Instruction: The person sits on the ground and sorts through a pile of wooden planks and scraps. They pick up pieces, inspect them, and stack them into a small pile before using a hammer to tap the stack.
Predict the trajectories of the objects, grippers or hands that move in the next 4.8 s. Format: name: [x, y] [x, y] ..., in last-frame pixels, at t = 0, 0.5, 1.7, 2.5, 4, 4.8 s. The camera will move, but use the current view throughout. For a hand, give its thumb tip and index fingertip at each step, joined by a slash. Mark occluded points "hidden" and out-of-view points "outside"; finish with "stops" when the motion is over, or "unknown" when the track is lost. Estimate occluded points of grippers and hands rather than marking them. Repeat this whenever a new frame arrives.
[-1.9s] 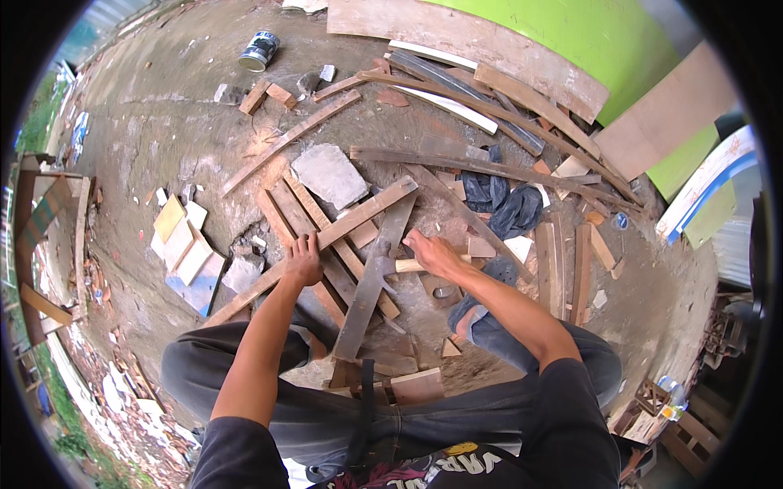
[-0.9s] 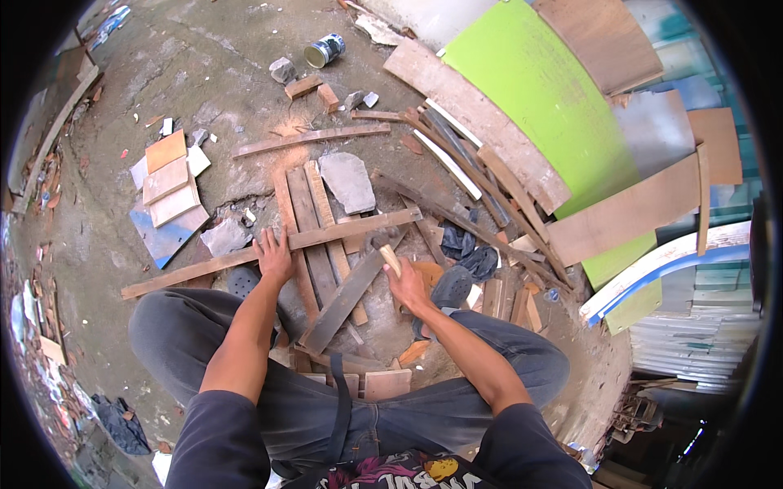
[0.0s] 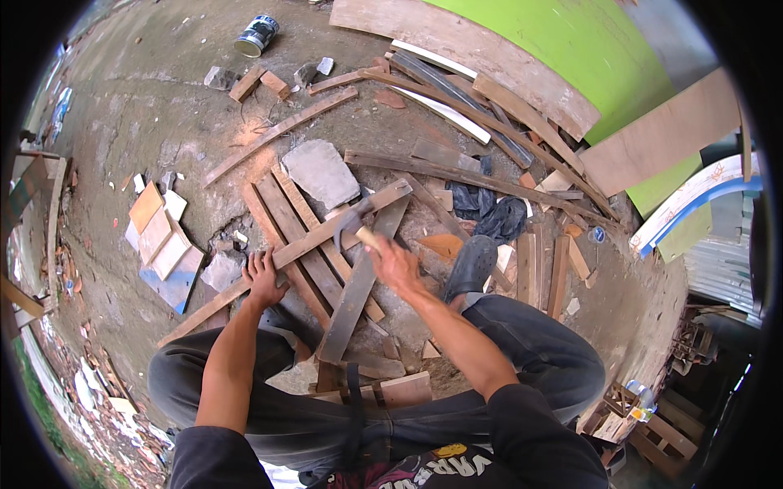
claw hammer with wooden handle: [366, 237] [352, 248] [403, 270] [382, 244] [427, 268] [488, 324]
long narrow wooden batten: [286, 256] [289, 254] [301, 239] [299, 243] [294, 241] [288, 255]
left hand: [289, 286]/[271, 249] [288, 288]/[271, 249] [288, 246]/[247, 246] [285, 261]/[248, 251] [283, 256]/[246, 247] [360, 304]/[331, 274]
right hand: [372, 250]/[381, 237] [360, 257]/[368, 248] [401, 286]/[419, 285] [381, 253]/[395, 252] [432, 280]/[446, 270] [500, 343]/[505, 326]

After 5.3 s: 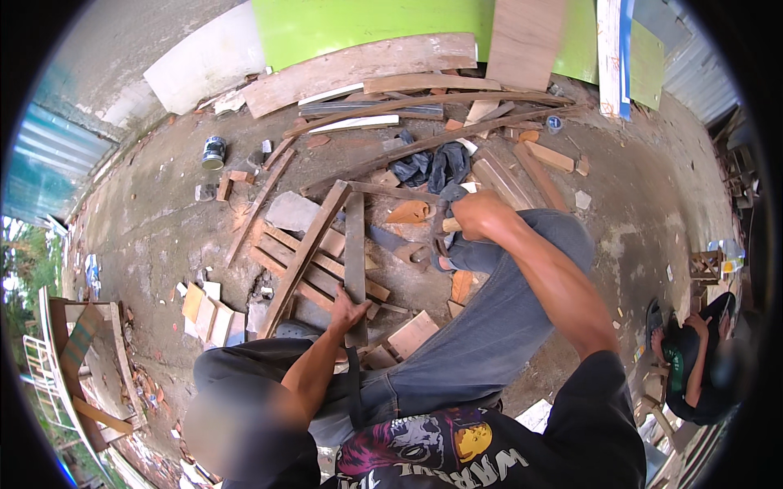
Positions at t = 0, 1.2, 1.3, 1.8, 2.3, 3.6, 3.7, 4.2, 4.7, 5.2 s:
claw hammer with wooden handle: [451, 225] [453, 231] [450, 230] [443, 233] [466, 232] [470, 199] [471, 195] [422, 214] [408, 211] [409, 212]
thick grey-brown wooden plank: [355, 265] [275, 214] [265, 211] [283, 190] [426, 176] [460, 183] [460, 178] [400, 188] [323, 195] [282, 225]
left hand: [371, 301]/[342, 284] [264, 203]/[284, 208] [265, 207]/[280, 212] [301, 219]/[285, 212] [406, 224]/[400, 195] [340, 286]/[320, 293] [344, 278]/[326, 284] [395, 195]/[403, 209] [328, 225]/[312, 224] [264, 271]/[251, 257]
right hand: [476, 231]/[473, 224] [469, 241]/[467, 219] [467, 239]/[465, 218] [459, 239]/[457, 225] [448, 219]/[466, 244] [450, 209]/[460, 207] [449, 208]/[459, 207] [407, 228]/[421, 225] [394, 225]/[407, 229] [398, 225]/[409, 227]

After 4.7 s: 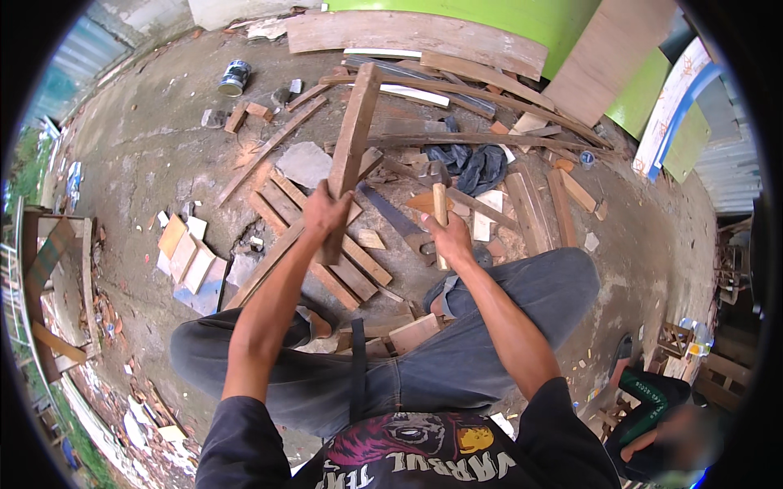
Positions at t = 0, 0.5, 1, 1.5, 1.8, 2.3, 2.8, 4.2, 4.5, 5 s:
claw hammer with wooden handle: [440, 205] [440, 207] [459, 217] [467, 209] [450, 247] [460, 274] stops
long narrow wooden batten: [283, 244] [283, 244] [275, 249] [274, 255] [275, 248] [266, 241] [274, 233] [301, 246] [299, 249] [295, 253]
thick grey-brown wooden plank: [349, 159] [290, 178] [272, 178] stops
left hand: [349, 195]/[329, 187] [260, 225]/[249, 207] [308, 238]/[301, 221] [301, 241]/[302, 222] [294, 244]/[294, 220] [295, 223]/[295, 210] [322, 205]/[319, 206] [329, 236]/[325, 215] [330, 232]/[320, 212] [310, 246]/[309, 219]
right hand: [423, 217]/[433, 223] [425, 217]/[433, 220] [447, 232]/[456, 238] [459, 236]/[479, 232] [457, 269]/[472, 258] [477, 294]/[484, 279] [478, 292]/[480, 278] [476, 298]/[473, 289] stops

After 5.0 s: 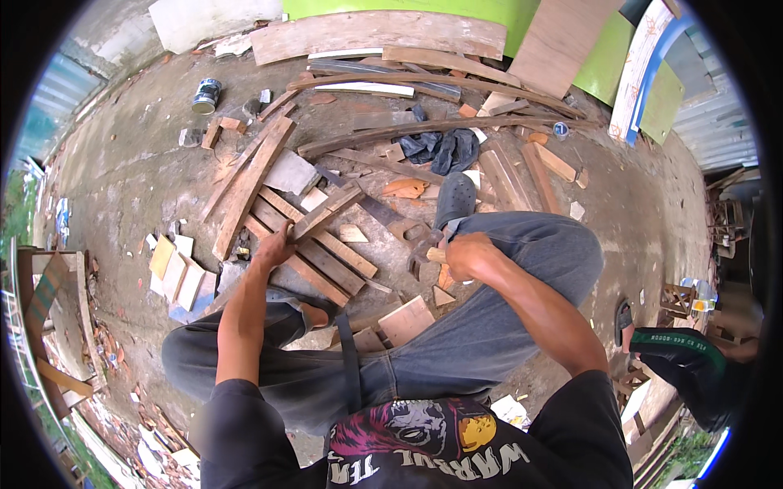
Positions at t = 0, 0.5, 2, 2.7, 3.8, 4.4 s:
claw hammer with wooden handle: [438, 256] [424, 256] [375, 245] [356, 229] [362, 198] [352, 206]
long narrow wooden batten: [276, 251] [277, 255] [278, 265] [278, 269] stops
left hand: [294, 248]/[291, 221] [307, 256]/[289, 231] [311, 248]/[300, 233] [312, 251]/[302, 239] [314, 256]/[304, 243] [314, 256]/[306, 244]
right hand: [459, 271]/[460, 266] [448, 274]/[444, 266] [376, 260]/[383, 240] [350, 228]/[358, 227] [358, 194]/[362, 199] [344, 210]/[353, 206]

